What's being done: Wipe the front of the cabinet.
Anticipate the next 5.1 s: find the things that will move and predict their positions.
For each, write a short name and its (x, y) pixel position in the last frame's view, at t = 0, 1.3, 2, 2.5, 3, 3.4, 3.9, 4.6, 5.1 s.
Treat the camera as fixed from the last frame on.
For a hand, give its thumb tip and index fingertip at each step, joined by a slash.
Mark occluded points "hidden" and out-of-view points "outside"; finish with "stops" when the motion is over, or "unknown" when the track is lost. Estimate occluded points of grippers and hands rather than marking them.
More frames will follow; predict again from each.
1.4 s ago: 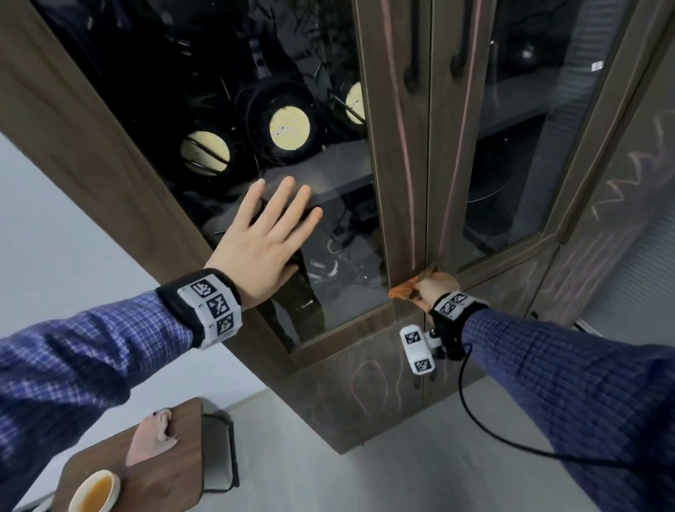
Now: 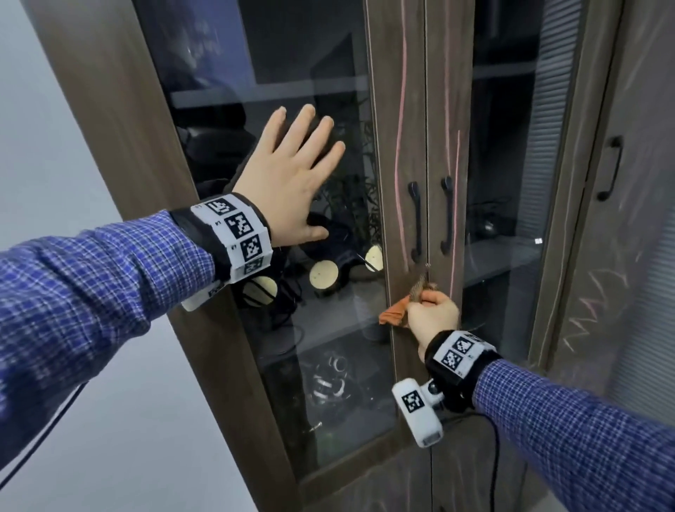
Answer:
orange and brown cleaning cloth: (405, 305) (414, 226) (410, 131) (402, 77) outside (401, 37) (398, 13) outside outside
left hand: (327, 232)/(335, 138) (331, 229)/(338, 140) (345, 144)/(317, 47) (332, 85)/outside (325, 53)/outside (326, 50)/outside (322, 12)/outside outside outside
right hand: (402, 304)/(410, 293) (416, 218)/(426, 207) (422, 123)/(415, 145) (402, 76)/(393, 89) outside/(425, 1) (403, 31)/(404, 54) (403, 5)/outside outside outside

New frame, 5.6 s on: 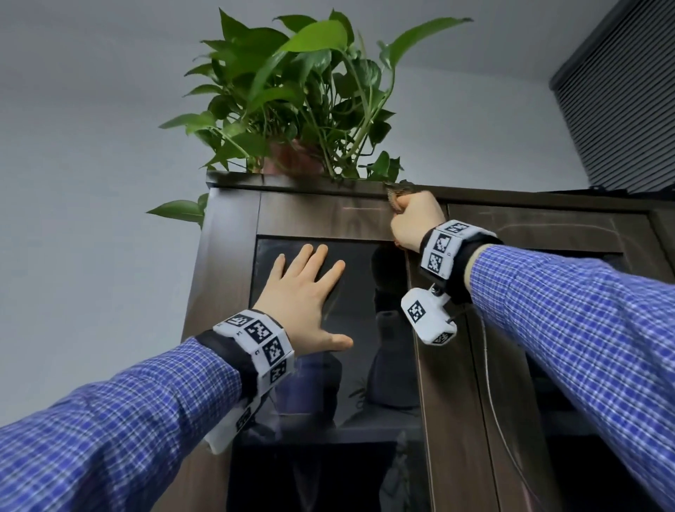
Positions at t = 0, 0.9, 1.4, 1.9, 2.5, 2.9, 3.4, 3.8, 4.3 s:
orange and brown cleaning cloth: (398, 197) (387, 198) (415, 232) (455, 434) (479, 350) (487, 419) (474, 366) (474, 223) (476, 227)
left hand: (353, 339)/(342, 255) (354, 340)/(343, 257) (355, 338)/(340, 263) (394, 407)/(389, 334) (418, 370)/(427, 318) (416, 371)/(429, 315) (418, 306)/(425, 271) (437, 305)/(419, 291) (499, 293)/(470, 271)
right hand: (396, 220)/(386, 217) (386, 224)/(381, 206) (423, 255)/(407, 244) (499, 473)/(451, 461) (505, 373)/(477, 375) (520, 452)/(497, 448) (505, 389)/(481, 386) (477, 249)/(459, 232) (481, 260)/(461, 238)

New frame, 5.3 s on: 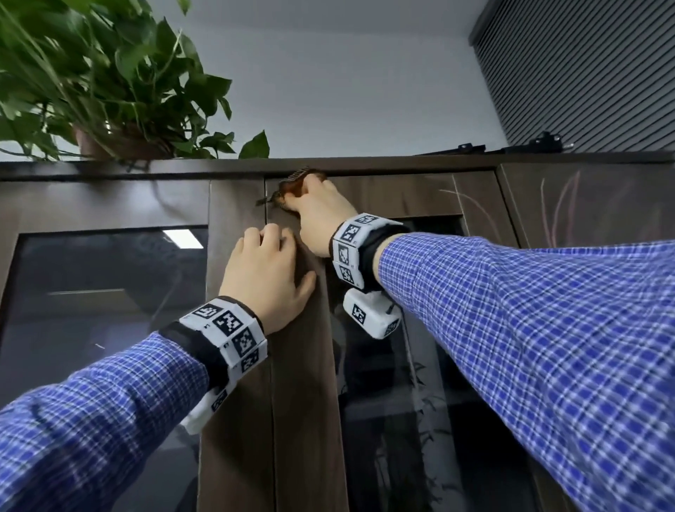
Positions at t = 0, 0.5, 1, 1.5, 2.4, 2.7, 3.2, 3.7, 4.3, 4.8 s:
orange and brown cleaning cloth: (292, 187) (452, 181) (458, 183) (499, 278) (516, 352) (543, 435) (551, 473) (521, 423) (558, 508) outside
left hand: (313, 272)/(286, 244) (337, 270)/(288, 262) (337, 276)/(284, 267) (343, 276)/(283, 264) (375, 370)/(355, 301) (425, 428)/(416, 341) (450, 462)/(428, 361) (486, 509)/(456, 399) outside/(498, 474) outside
right hand: (304, 216)/(279, 196) (459, 207)/(444, 195) (482, 194)/(456, 188) (530, 288)/(503, 292) (551, 371)/(522, 372) (587, 458)/(553, 456) (590, 510)/(566, 501) (553, 459)/(521, 444) outside outside

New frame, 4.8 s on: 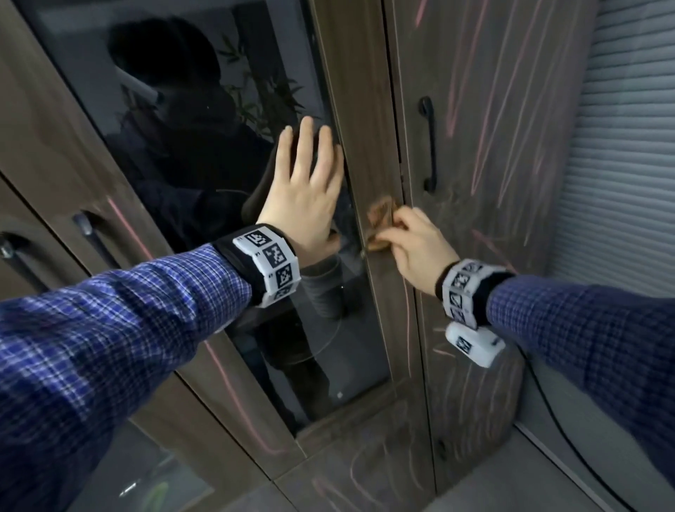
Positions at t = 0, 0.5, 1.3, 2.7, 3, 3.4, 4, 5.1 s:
orange and brown cleaning cloth: (380, 222) (400, 307) (405, 373) (310, 448) (282, 461) (289, 466) (217, 401) (74, 149)
left hand: (345, 237)/(331, 145) (354, 295)/(353, 231) (346, 339)/(352, 282) (291, 406)/(306, 358) (209, 462)/(219, 434) (160, 464)/(187, 405) (78, 411)/(109, 356) outside
right hand: (400, 243)/(384, 241) (419, 328)/(406, 327) (420, 394)/(404, 391) (317, 471)/(306, 457) (294, 476)/(278, 468) (293, 469)/(291, 460) (227, 411)/(207, 407) (76, 152)/(50, 126)

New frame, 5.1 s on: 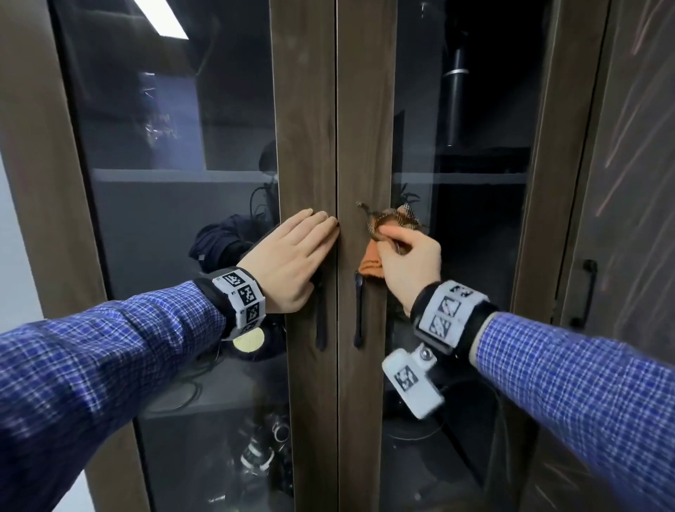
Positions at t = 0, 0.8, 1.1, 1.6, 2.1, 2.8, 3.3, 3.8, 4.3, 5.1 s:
orange and brown cleaning cloth: (384, 239) (379, 253) (374, 260) (335, 261) (334, 392) (317, 450) (335, 461) (468, 471) (587, 320) (498, 417)
left hand: (302, 289)/(326, 232) (309, 288)/(330, 231) (306, 287)/(329, 229) (299, 287)/(328, 229) (296, 284)/(324, 233) (298, 289)/(318, 243) (304, 294)/(322, 243) (382, 303)/(405, 242) (498, 252)/(505, 189) (499, 258)/(495, 200)
right hand: (383, 240)/(379, 225) (377, 274)/(366, 260) (371, 283)/(359, 266) (352, 275)/(341, 279) (367, 418)/(367, 412) (352, 470)/(350, 463) (375, 481)/(373, 478) (484, 465)/(473, 461) (596, 319)/(595, 309) (529, 442)/(524, 441)

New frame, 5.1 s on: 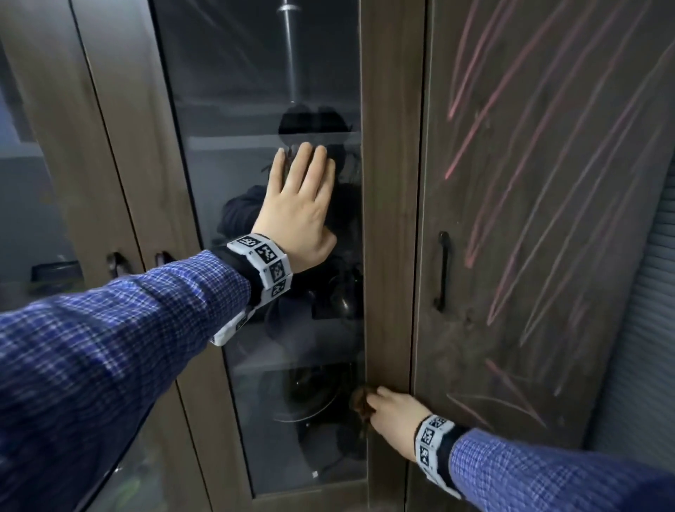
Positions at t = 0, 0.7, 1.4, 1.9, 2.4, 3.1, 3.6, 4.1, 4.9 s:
orange and brown cleaning cloth: (362, 403) (496, 93) (475, 78) (447, 114) (457, 61) outside outside outside outside
left hand: (328, 234)/(324, 168) (410, 159)/(396, 88) (424, 121)/(415, 55) (407, 95)/(416, 52) (425, 24)/outside (414, 21)/outside (436, 8)/outside (444, 7)/(423, 1) (449, 21)/outside
right hand: (387, 430)/(384, 428) (526, 86)/(519, 69) (480, 115)/(457, 102) (462, 149)/(436, 137) (466, 100)/(436, 98) outside outside outside outside

